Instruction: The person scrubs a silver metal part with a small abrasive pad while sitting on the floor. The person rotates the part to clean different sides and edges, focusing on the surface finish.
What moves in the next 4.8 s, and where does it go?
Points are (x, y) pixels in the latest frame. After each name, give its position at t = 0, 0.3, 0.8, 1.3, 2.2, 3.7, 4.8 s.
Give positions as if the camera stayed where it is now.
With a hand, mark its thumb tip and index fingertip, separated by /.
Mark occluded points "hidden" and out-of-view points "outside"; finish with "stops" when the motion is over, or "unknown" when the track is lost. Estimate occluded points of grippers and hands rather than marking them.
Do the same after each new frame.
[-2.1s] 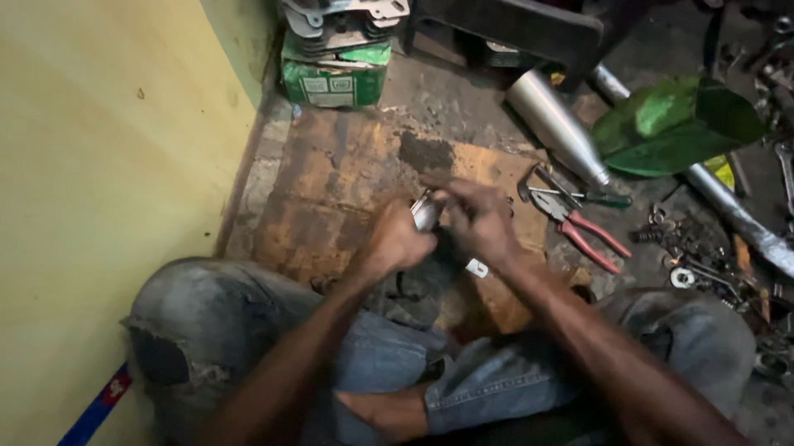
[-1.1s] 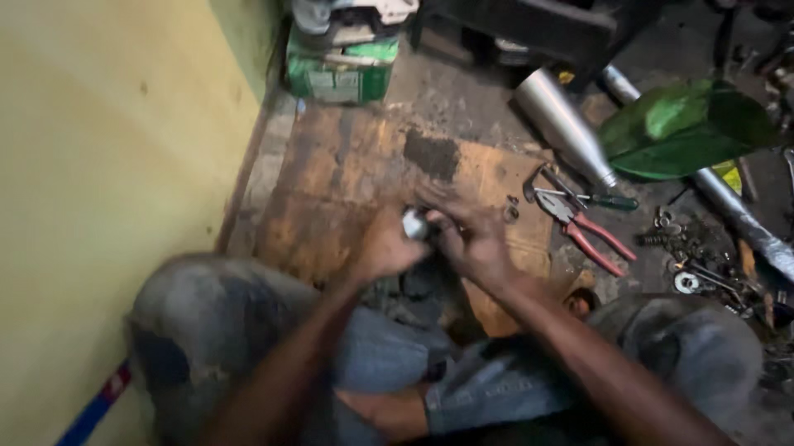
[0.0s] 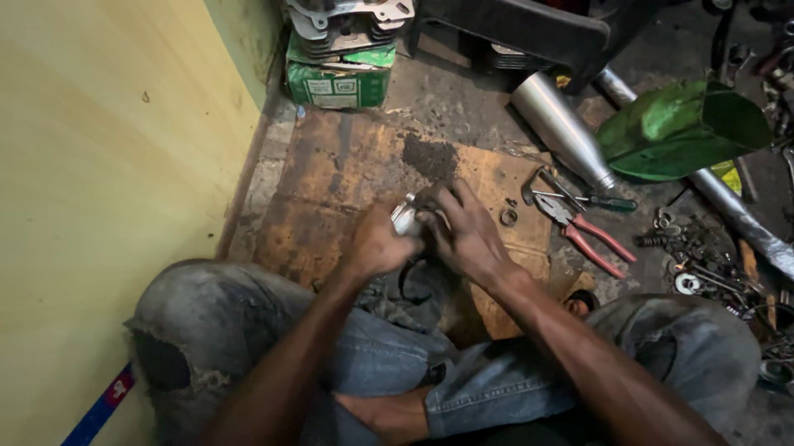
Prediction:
round silver metal cover: (406, 218) (410, 218) (409, 219) (414, 219) (425, 210) (421, 201) (427, 203)
small blue-gray abrasive pad: (427, 203) (434, 199) (437, 195) (446, 205) (455, 196) (450, 181) (463, 187)
left hand: (417, 244)/(409, 222) (419, 245)/(407, 226) (416, 243)/(417, 213) (419, 243)/(411, 208) (429, 245)/(425, 223) (434, 223)/(434, 201) (435, 233)/(437, 210)
right hand: (427, 218)/(423, 198) (442, 210)/(426, 194) (447, 223)/(427, 198) (449, 221)/(432, 197) (470, 204)/(436, 164) (466, 196)/(435, 182) (473, 189)/(464, 164)

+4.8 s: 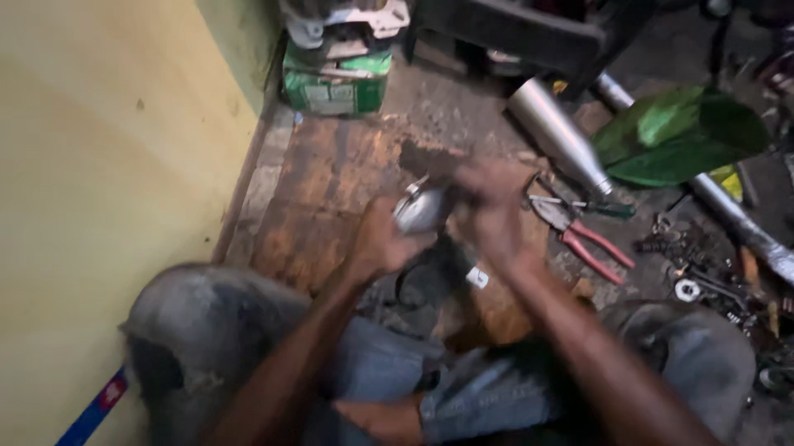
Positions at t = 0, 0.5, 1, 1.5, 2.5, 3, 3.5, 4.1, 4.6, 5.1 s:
round silver metal cover: (421, 211) (422, 217) (422, 217) (416, 211) (413, 222) (408, 223) (408, 230) (411, 228) (400, 222) (396, 222)
small blue-gray abrasive pad: (455, 195) (455, 190) (454, 188) (453, 196) (447, 201) (435, 207) (434, 210) (442, 196) (433, 185) (415, 185)
left hand: (428, 240)/(430, 217) (429, 248)/(424, 220) (430, 252)/(430, 229) (433, 242)/(426, 215) (388, 200)/(397, 179) (377, 190)/(406, 186) (385, 183)/(410, 183) (389, 183)/(405, 180) (372, 171)/(403, 178) (373, 164)/(410, 172)
right hand: (465, 196)/(455, 172) (466, 193)/(442, 177) (467, 192)/(445, 172) (461, 203)/(438, 179) (463, 211)/(425, 174) (455, 216)/(414, 185) (437, 215)/(423, 194) (451, 207)/(429, 195) (442, 205)/(410, 186) (428, 227)/(407, 193)

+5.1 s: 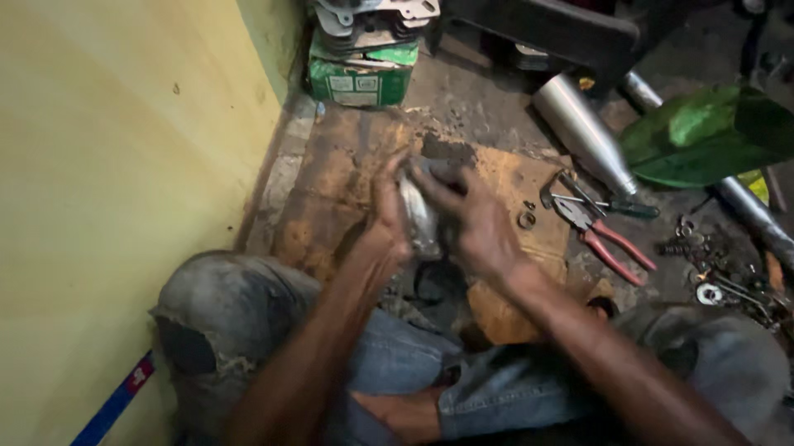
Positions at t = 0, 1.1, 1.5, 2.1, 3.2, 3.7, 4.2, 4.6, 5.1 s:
round silver metal cover: (419, 211) (403, 205) (407, 187) (402, 182) (414, 184) (410, 197) (410, 200) (411, 186) (413, 191)
small blue-gray abrasive pad: (440, 173) (419, 180) (427, 197) (419, 202) hidden (429, 167) (435, 173) (426, 204) (429, 170)
left hand: (400, 151)/(436, 160) (381, 152)/(406, 152) (380, 145)/(412, 153) (366, 141)/(398, 143) (383, 144)/(421, 157) (382, 153)/(406, 158) (387, 157)/(407, 163) (389, 155)/(412, 155) (400, 152)/(424, 155)
right hand: (452, 217)/(432, 181) (400, 244)/(414, 169) (412, 254)/(423, 178) (402, 263)/(403, 192) (411, 250)/(409, 197) (404, 232)/(425, 155) (407, 248)/(429, 163) (400, 287)/(424, 186) (408, 235)/(433, 167)

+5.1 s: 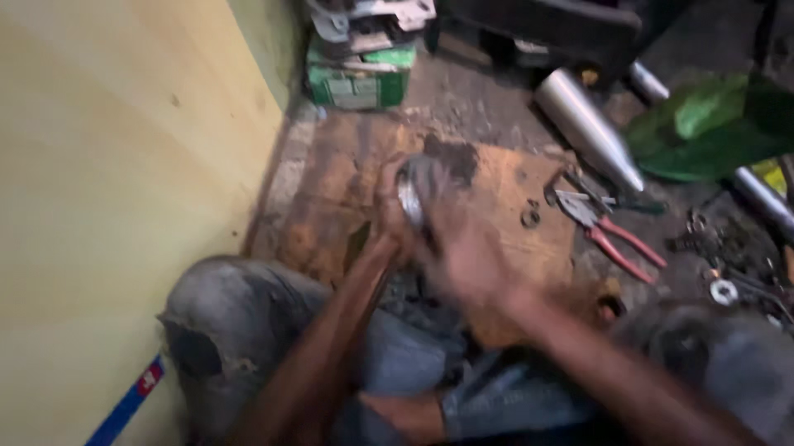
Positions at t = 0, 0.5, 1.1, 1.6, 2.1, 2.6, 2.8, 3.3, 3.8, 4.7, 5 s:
round silver metal cover: (414, 196) (415, 198) (417, 202) (417, 187) (427, 195) (417, 204) (424, 209) (429, 206) (426, 193) (419, 191) (423, 186)
small blue-gray abrasive pad: (427, 176) hidden hidden (422, 226) hidden hidden hidden hidden hidden hidden hidden
left hand: (400, 158)/(425, 160) (393, 163)/(415, 161) (396, 148)/(421, 163) (388, 152)/(423, 156) (374, 152)/(431, 156) (374, 147)/(439, 153) (386, 161)/(452, 171) (398, 159)/(446, 162) (404, 152)/(438, 163) (377, 150)/(424, 154) (369, 146)/(415, 156)
right hand: (407, 240)/(431, 173) (419, 224)/(422, 192) (405, 244)/(427, 153) (422, 206)/(430, 195) (396, 260)/(413, 185) (419, 260)/(411, 185) (411, 222)/(434, 170) (419, 205)/(451, 149) (425, 210)/(456, 153) (407, 262)/(426, 180) (388, 279)/(426, 188)

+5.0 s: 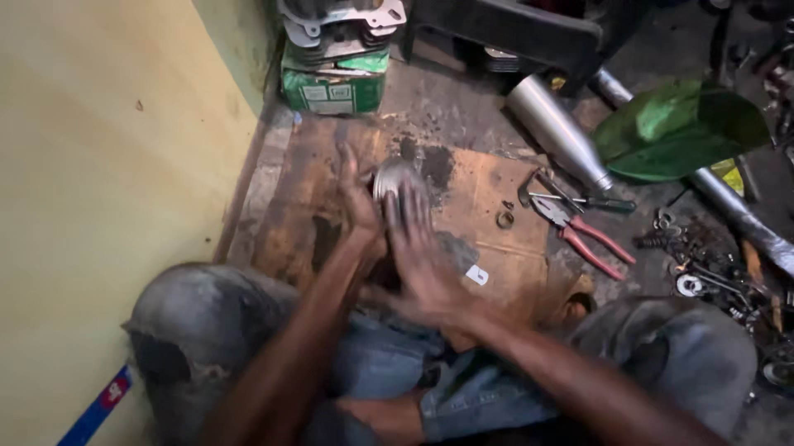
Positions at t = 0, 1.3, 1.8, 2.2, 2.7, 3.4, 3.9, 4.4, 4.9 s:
round silver metal cover: (397, 191) (394, 206) (393, 214) (393, 227) (390, 203) (395, 218) (403, 215) (403, 214) (401, 228)
small blue-gray abrasive pad: hidden hidden hidden hidden (402, 221) (414, 230) (418, 249) (416, 250) (422, 240)
left hand: (341, 152)/(389, 161) (353, 144)/(401, 157) (364, 156)/(398, 158) (368, 158)/(399, 155) (342, 154)/(385, 170) (384, 167)/(398, 180) (386, 171)/(402, 192) (376, 168)/(399, 183) (389, 182)/(397, 191)
right hand: (363, 286)/(397, 194) (366, 322)/(388, 221) (373, 303)/(392, 208) (378, 254)/(393, 214) (362, 304)/(384, 214) (404, 213)/(420, 220) (407, 231)/(417, 217) (405, 233)/(422, 241) (415, 225)/(427, 233)

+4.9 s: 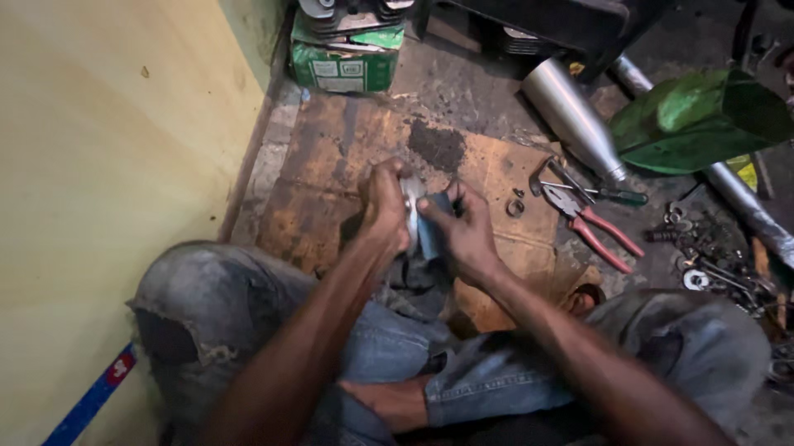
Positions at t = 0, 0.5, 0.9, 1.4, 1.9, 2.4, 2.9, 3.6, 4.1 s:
round silver metal cover: (412, 211) (418, 221) (415, 250) (404, 223) (409, 217) (414, 218) (414, 213) (415, 212) (409, 210)
small blue-gray abrasive pad: (433, 223) (447, 201) (463, 183) (422, 204) (437, 214) (440, 205) (440, 210) (459, 191) (438, 194)
left hand: (402, 163)/(409, 172) (404, 169)/(414, 178) (434, 238)/(410, 207) (421, 249)/(421, 208) (412, 237)/(413, 187) (417, 240)/(434, 203) (418, 237)/(424, 199) (413, 233)/(422, 191) (414, 228)/(411, 188)
right hand: (427, 208)/(439, 217) (438, 183)/(452, 189) (457, 160)/(468, 166) (410, 209)/(424, 193) (418, 216)/(424, 196) (430, 204)/(444, 199) (435, 212)/(436, 213) (464, 175)/(473, 170) (433, 191)/(454, 185)

